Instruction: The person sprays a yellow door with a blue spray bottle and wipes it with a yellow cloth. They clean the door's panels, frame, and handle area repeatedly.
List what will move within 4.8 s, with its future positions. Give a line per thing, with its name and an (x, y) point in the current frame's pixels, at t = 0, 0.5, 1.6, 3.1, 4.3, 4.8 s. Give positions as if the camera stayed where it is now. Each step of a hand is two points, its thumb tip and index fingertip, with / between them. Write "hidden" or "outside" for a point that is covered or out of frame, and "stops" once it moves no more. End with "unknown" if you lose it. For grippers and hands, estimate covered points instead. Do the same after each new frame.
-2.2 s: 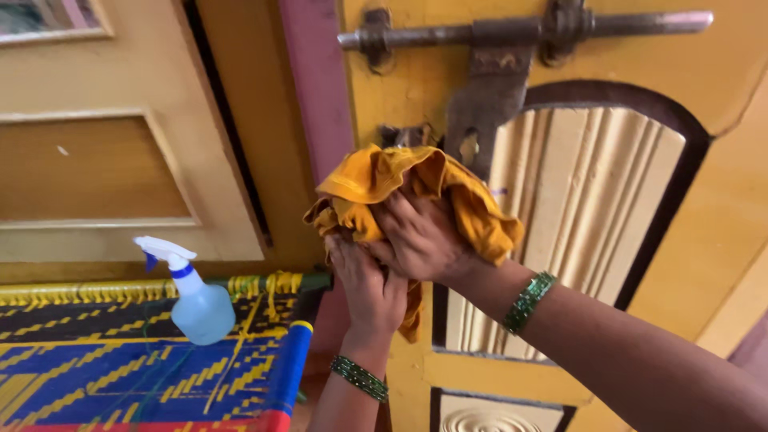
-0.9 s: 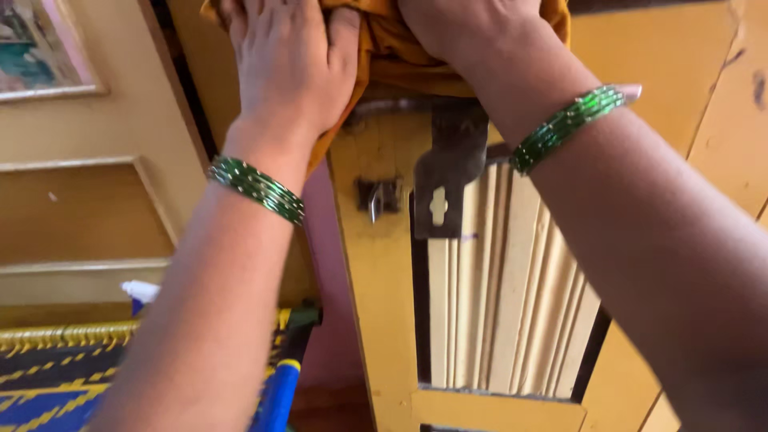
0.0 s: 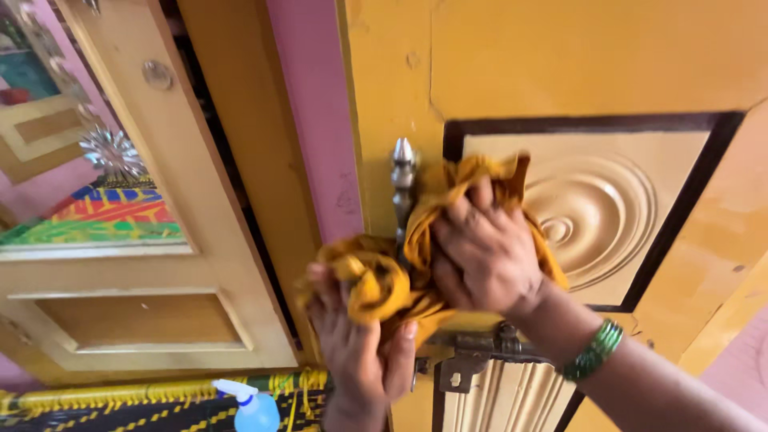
yellow cloth: (420, 252) (439, 224) (398, 290) outside hidden hidden
left hand: (407, 327)/(371, 280) (361, 190)/(316, 167) (294, 179)/(321, 189) outside unknown
right hand: (442, 262)/(436, 221) (452, 146)/(457, 130) (350, 207)/(330, 135) unknown

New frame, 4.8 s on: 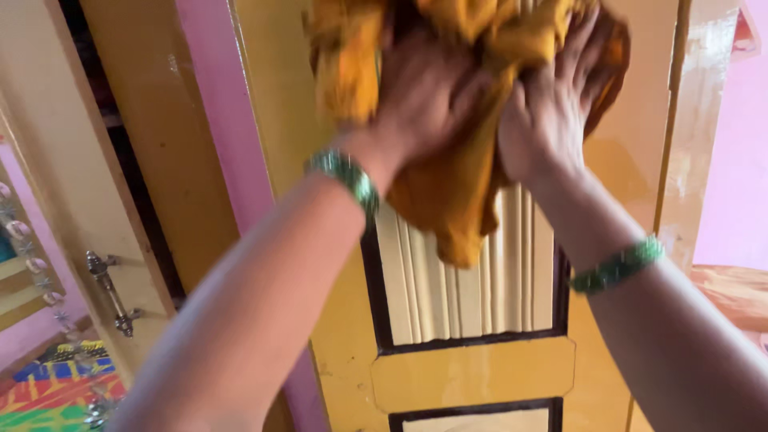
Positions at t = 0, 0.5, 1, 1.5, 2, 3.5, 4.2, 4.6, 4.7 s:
yellow cloth: (468, 108) (496, 53) (500, 115) outside outside outside (284, 81) (291, 187) (303, 223)
left hand: (481, 77)/(469, 70) outside (518, 143)/(502, 94) outside outside outside (171, 38)/(240, 21) (258, 112)/(269, 104) (268, 152)/(282, 146)
right hand: (506, 72)/(557, 19) outside (532, 134)/(593, 57) outside outside outside (251, 56)/outside (276, 196)/(270, 133) (286, 234)/(276, 171)

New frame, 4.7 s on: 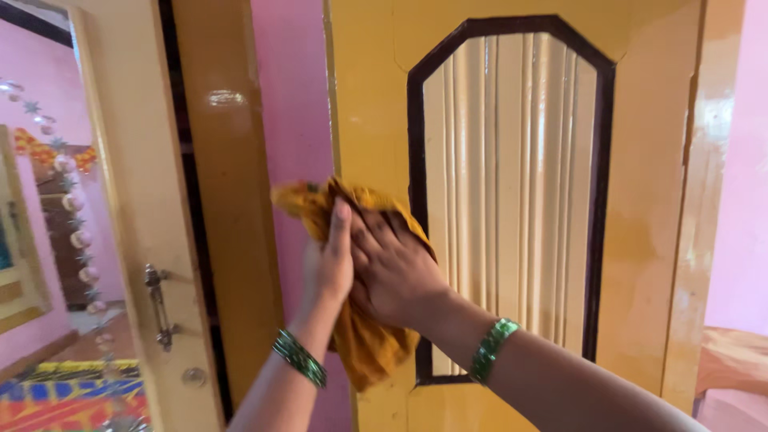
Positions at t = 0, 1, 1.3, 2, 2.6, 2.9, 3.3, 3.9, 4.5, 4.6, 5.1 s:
yellow cloth: (360, 270) (453, 245) (458, 241) (476, 239) (526, 148) (566, 197) (557, 316) (400, 283) (366, 327) (368, 331) (351, 351)
yellow panelled door: (510, 228) (510, 228) (510, 228) (510, 228) (510, 228) (510, 228) (510, 228) (510, 228) (510, 228) (510, 228) (494, 303)
left hand: (342, 206)/(342, 200) (486, 175)/(457, 126) (499, 207)/(476, 147) (462, 242)/(420, 194) (541, 105)/(489, 59) (593, 182)/(588, 119) (563, 334)/(583, 275) (401, 289)/(378, 242) (367, 346)/(352, 320) (365, 347)/(353, 318) (367, 374)/(357, 348)
right hand: (345, 279)/(342, 221) (514, 242)/(552, 196) (456, 273)/(518, 210) (480, 218)/(525, 153) (556, 102)/(613, 41) (583, 191)/(629, 141) (557, 337)/(600, 283) (397, 280)/(452, 214) (373, 352)/(359, 282) (375, 354)/(366, 286) (315, 370)/(383, 259)

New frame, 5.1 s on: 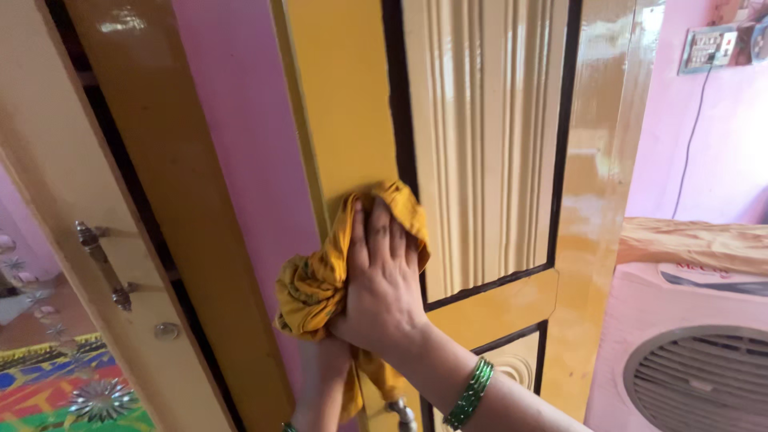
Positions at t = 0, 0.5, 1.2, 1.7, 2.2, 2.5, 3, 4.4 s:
yellow cloth: (342, 282) (462, 293) (489, 238) (456, 186) (493, 208) (536, 196) (628, 153) (601, 142)
yellow panelled door: (462, 222) (494, 143) (525, 142) (477, 278) (505, 313) (517, 271) (571, 205) (586, 195)
left hand: (354, 296)/(341, 276) (430, 310)/(427, 290) (465, 243)/(471, 223) (466, 149)/(487, 129) (522, 160)/(547, 142) (554, 154)/(555, 132) (629, 129)/(601, 76) (537, 109)/(535, 83)
right hand: (318, 305)/(366, 199) (396, 317)/(480, 173) (440, 271)/(500, 140) (444, 187)/(459, 71) (589, 123)/(581, 75) (634, 120)/(625, 50) (619, 127)/(617, 46) (584, 135)/(591, 66)

